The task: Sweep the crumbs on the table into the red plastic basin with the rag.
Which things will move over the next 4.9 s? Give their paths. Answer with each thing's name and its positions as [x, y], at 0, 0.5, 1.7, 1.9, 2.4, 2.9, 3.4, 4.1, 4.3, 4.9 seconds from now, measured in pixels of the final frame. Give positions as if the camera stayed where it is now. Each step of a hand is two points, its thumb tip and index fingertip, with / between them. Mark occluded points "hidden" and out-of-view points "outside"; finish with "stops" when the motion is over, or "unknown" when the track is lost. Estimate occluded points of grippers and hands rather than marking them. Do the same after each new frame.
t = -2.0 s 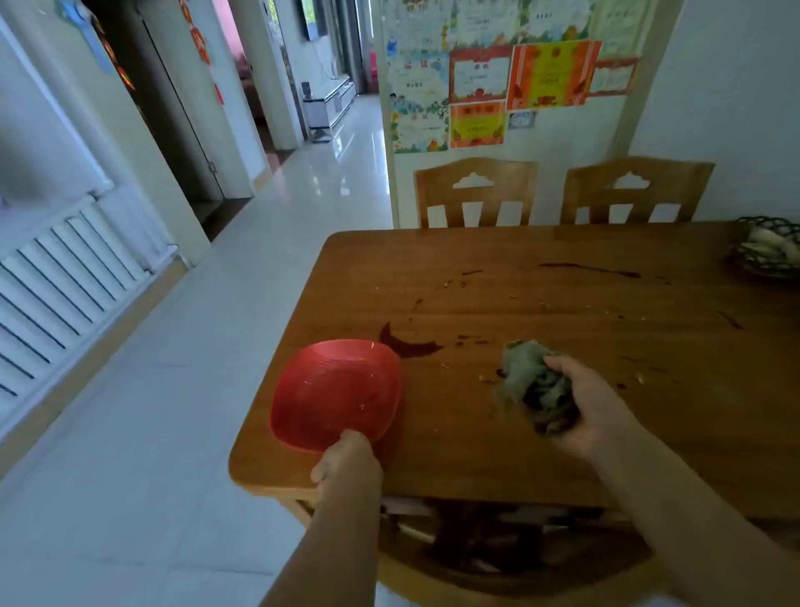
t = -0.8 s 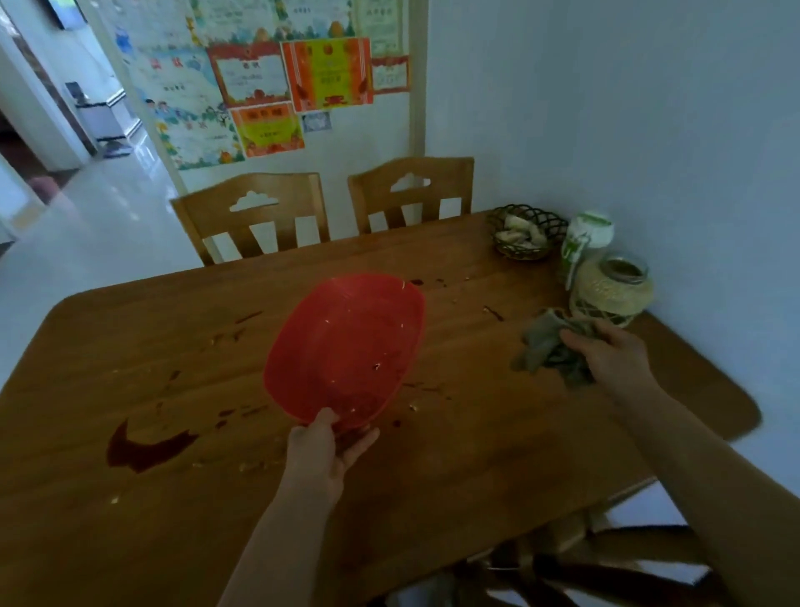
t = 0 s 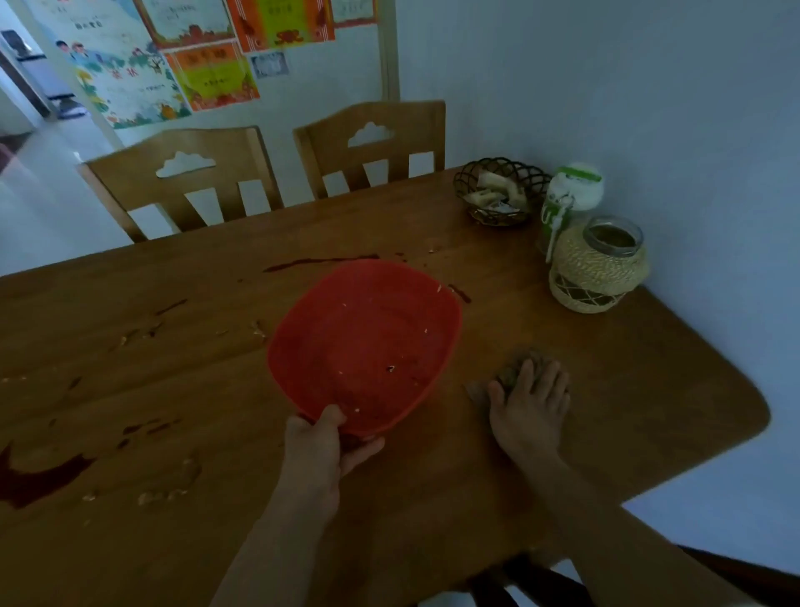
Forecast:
red plastic basin: [365, 347] [368, 305] [286, 307] [245, 313] [207, 305] [259, 313] [292, 302] [296, 284] [294, 278] [287, 281]
gray-green rag: [515, 379] [540, 377] [451, 388] [348, 379] [401, 378] [356, 394] [460, 335] [480, 290] [420, 289] [430, 293]
left hand: [349, 410]/[346, 400] [347, 346]/[333, 333] [262, 361]/[264, 347] [222, 370]/[230, 356] [188, 367]/[198, 351] [237, 369]/[241, 355] [272, 354]/[276, 343] [279, 330]/[281, 317] stops
right hand: [496, 384]/[533, 362] [532, 386]/[558, 370] [431, 409]/[454, 376] [320, 395]/[348, 366] [414, 368]/[418, 336] [357, 426]/[354, 398] [440, 355]/[453, 329] [461, 297]/[478, 278] [412, 300]/[415, 278] [433, 299]/[442, 277]

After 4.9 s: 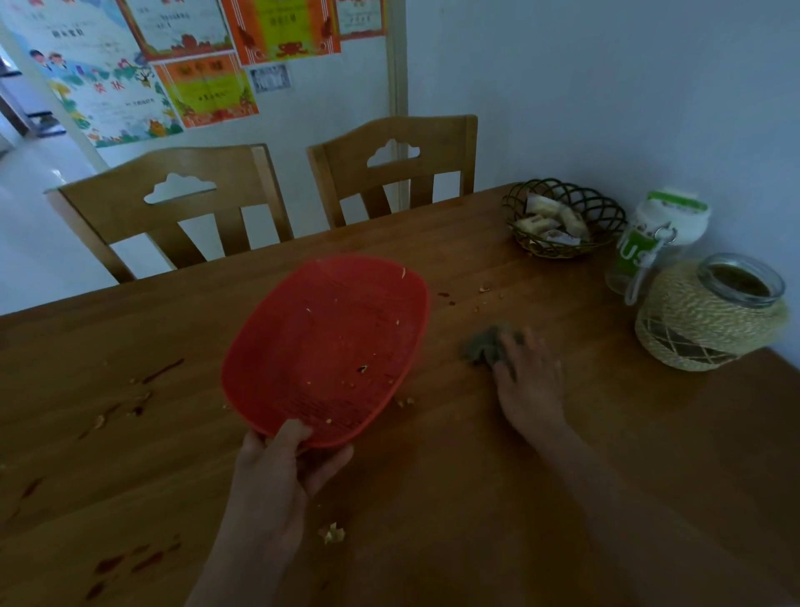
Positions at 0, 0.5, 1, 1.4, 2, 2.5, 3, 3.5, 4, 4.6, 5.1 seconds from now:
red plastic basin: [326, 349] [360, 335] [349, 303] [365, 291] [363, 280] [390, 260] [380, 269] [349, 269] [312, 279] [319, 292] [296, 315]
gray-green rag: [496, 349] [546, 322] [524, 345] [548, 278] [481, 290] [498, 276] [508, 271] [492, 256] [434, 296] [413, 335] [512, 313]
left hand: [314, 421]/[310, 397] [345, 395]/[334, 373] [334, 348]/[316, 336] [352, 330]/[337, 320] [352, 320]/[336, 308] [376, 297]/[358, 289] [370, 306]/[352, 299] [341, 309]/[322, 300] [308, 325]/[295, 312] [313, 345]/[304, 333] [281, 367]/[274, 355]
right hand: [503, 358]/[509, 328] [540, 337]/[554, 317] [536, 367]/[535, 335] [523, 276]/[556, 270] [499, 289]/[486, 275] [487, 264]/[508, 249] [517, 257]/[514, 236] [495, 263]/[491, 245] [448, 277]/[430, 256] [425, 343]/[418, 320] [521, 317]/[527, 300]

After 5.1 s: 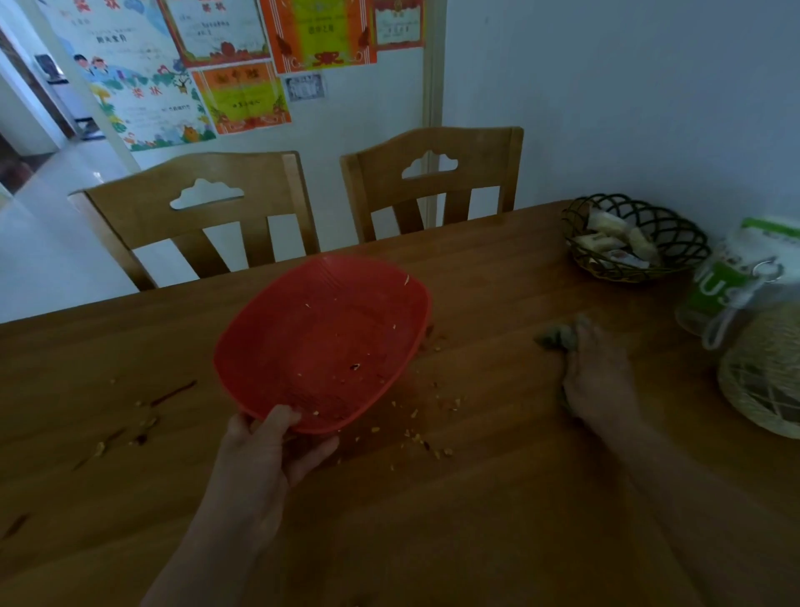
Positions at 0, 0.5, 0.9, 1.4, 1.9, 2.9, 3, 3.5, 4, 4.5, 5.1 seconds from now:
red plastic basin: [324, 343] [337, 333] [361, 314] [310, 280] [286, 289] [160, 345] [152, 348] [168, 343] [247, 333] [258, 330] [266, 354]
gray-green rag: [565, 349] [525, 399] [522, 320] [521, 280] [390, 317] [281, 375] [271, 388] [379, 347] [370, 338] [370, 321] [525, 326]
left hand: [303, 406]/[295, 388] [320, 399]/[315, 382] [348, 371]/[336, 360] [303, 328]/[301, 320] [278, 335]/[273, 326] [150, 411]/[157, 398] [136, 416]/[143, 400] [157, 411]/[166, 401] [233, 391]/[235, 380] [248, 388]/[248, 375] [249, 415]/[248, 395]
right hand: [578, 356]/[583, 335] [541, 415]/[529, 379] [528, 325]/[533, 297] [521, 291]/[536, 265] [368, 282]/[355, 271] [304, 374]/[271, 349] [288, 375]/[249, 359] [391, 299]/[387, 282] [361, 303]/[332, 301] [378, 338]/[361, 311] [545, 321]/[512, 309]

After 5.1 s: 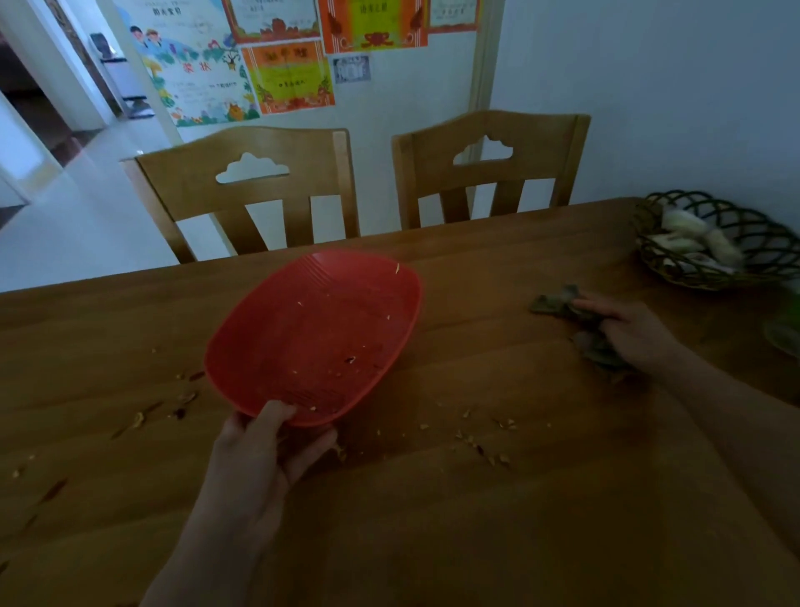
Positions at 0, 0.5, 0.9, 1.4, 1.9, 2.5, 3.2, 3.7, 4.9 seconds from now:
red plastic basin: [315, 337] [313, 345] [295, 361] [218, 439] [141, 522] [131, 589] outside outside outside
gray-green rag: [588, 329] [400, 409] [617, 430] [354, 479] [549, 475] [479, 511] outside outside outside
left hand: [295, 400]/[294, 379] [291, 421]/[297, 400] [271, 444]/[275, 414] [183, 547]/[199, 501] outside/[122, 591] outside outside outside outside
right hand: [613, 326]/[574, 310] [412, 412]/[374, 383] [644, 422]/[621, 385] [344, 508]/[341, 447] [566, 508]/[568, 460] [499, 518]/[472, 465] outside/[355, 602] outside outside

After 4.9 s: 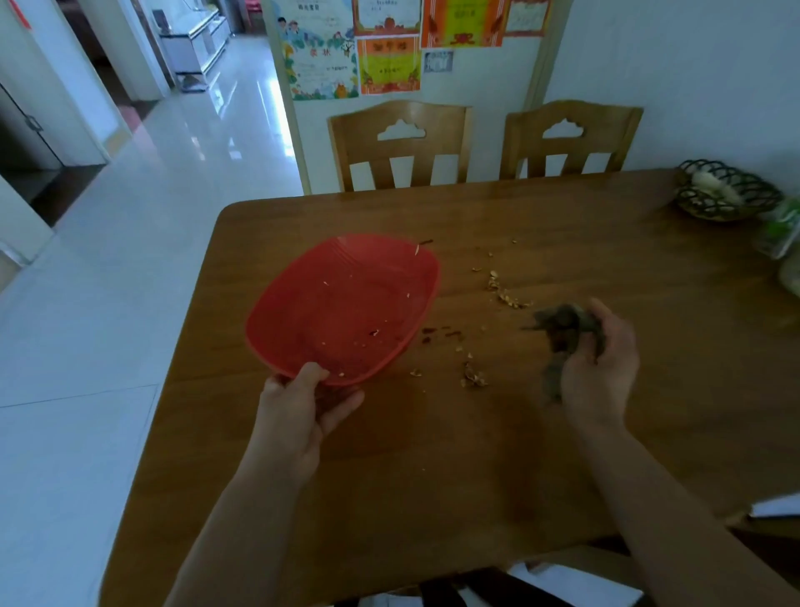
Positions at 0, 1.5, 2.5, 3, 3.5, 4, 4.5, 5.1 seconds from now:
red plastic basin: [344, 309] [261, 316] [236, 339] [298, 335] [212, 353] [49, 398] [96, 431] [104, 431]
gray-green rag: [565, 343] [385, 439] [388, 386] [515, 355] [432, 349] [385, 354] [316, 364] [198, 376]
left hand: [332, 367]/[328, 354] [252, 381]/[249, 364] [231, 401]/[221, 385] [295, 390]/[288, 380] [214, 417]/[200, 402] [86, 468]/[54, 448] [128, 496]/[84, 489] [122, 501]/[83, 488]
right hand: [595, 331]/[596, 298] [421, 462]/[389, 442] [405, 353]/[393, 348] [518, 377]/[524, 346] [439, 367]/[440, 336] [391, 371]/[393, 341] [323, 376]/[326, 344] [204, 386]/[207, 350]

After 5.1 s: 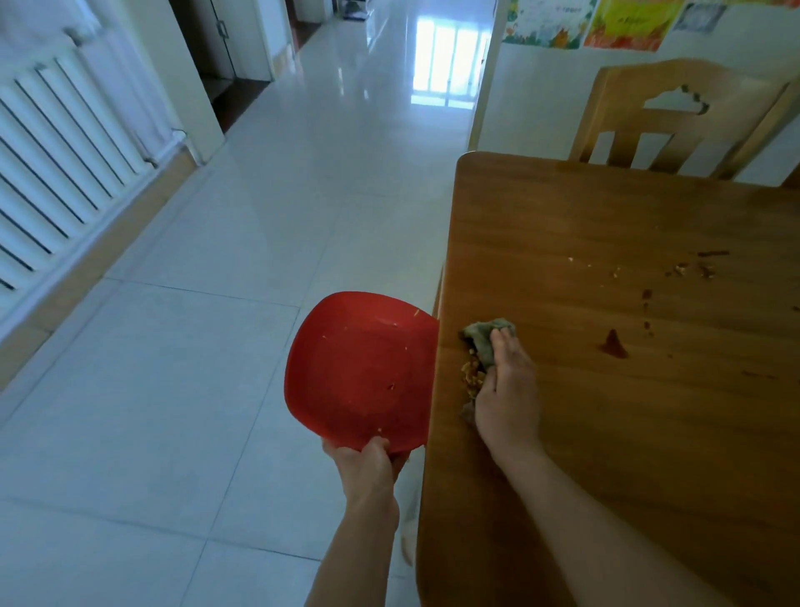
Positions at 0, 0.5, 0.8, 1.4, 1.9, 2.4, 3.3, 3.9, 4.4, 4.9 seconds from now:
red plastic basin: [365, 372] [355, 372] [350, 371] [346, 376] [359, 375] [359, 374] [348, 397] [353, 353] [470, 308] [604, 310]
gray-green rag: [486, 350] [384, 347] [372, 342] [431, 359] [445, 349] [434, 343] [502, 396] [533, 383] [698, 424] [667, 428]
left hand: [386, 454]/[338, 421] [384, 453]/[340, 416] [373, 447]/[334, 413] [364, 457]/[318, 419] [376, 453]/[332, 417] [373, 453]/[332, 415] [360, 485]/[317, 442] [373, 438]/[331, 396] [481, 392]/[436, 351] [614, 389]/[550, 344]
right hand: [494, 364]/[500, 323] [393, 327]/[391, 288] [376, 344]/[370, 299] [453, 341]/[439, 314] [448, 354]/[446, 324] [440, 347]/[428, 332] [504, 425]/[501, 388] [527, 401]/[536, 367] [706, 446]/[712, 417] [681, 459]/[664, 423]

